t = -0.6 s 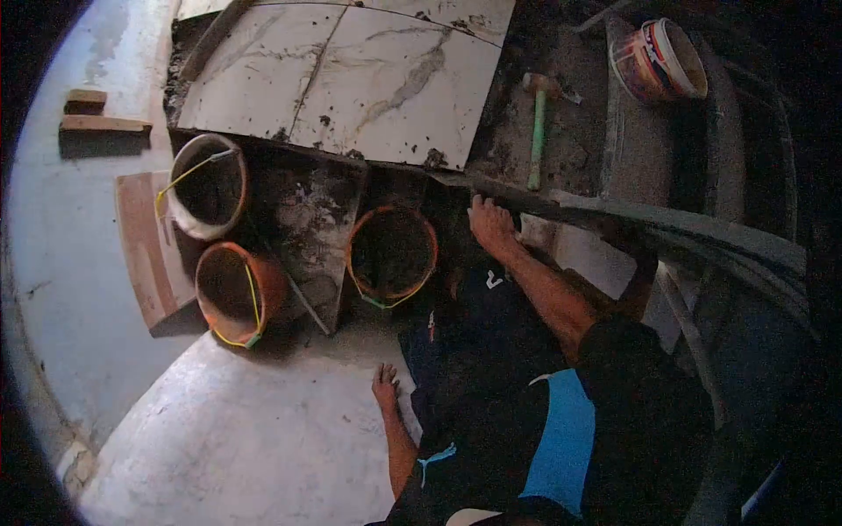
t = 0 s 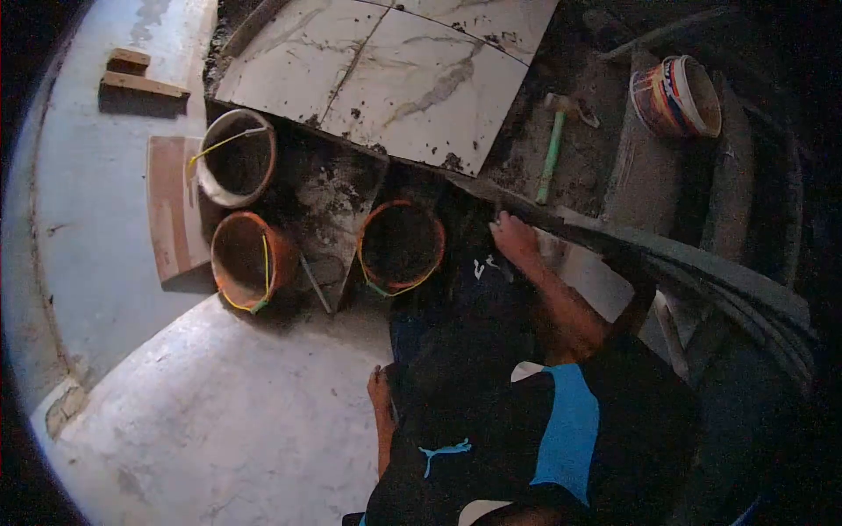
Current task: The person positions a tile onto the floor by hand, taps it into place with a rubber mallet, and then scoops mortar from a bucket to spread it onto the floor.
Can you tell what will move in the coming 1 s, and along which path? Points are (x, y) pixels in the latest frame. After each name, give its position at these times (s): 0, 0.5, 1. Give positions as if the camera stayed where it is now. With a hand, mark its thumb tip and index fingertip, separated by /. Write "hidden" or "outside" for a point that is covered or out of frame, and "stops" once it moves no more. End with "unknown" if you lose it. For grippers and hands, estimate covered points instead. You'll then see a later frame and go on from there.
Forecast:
metal mortar trowel: (487, 210) (443, 180) (438, 181)
right hand: (494, 223)/(505, 216) (450, 203)/(461, 195) (447, 209)/(458, 204)

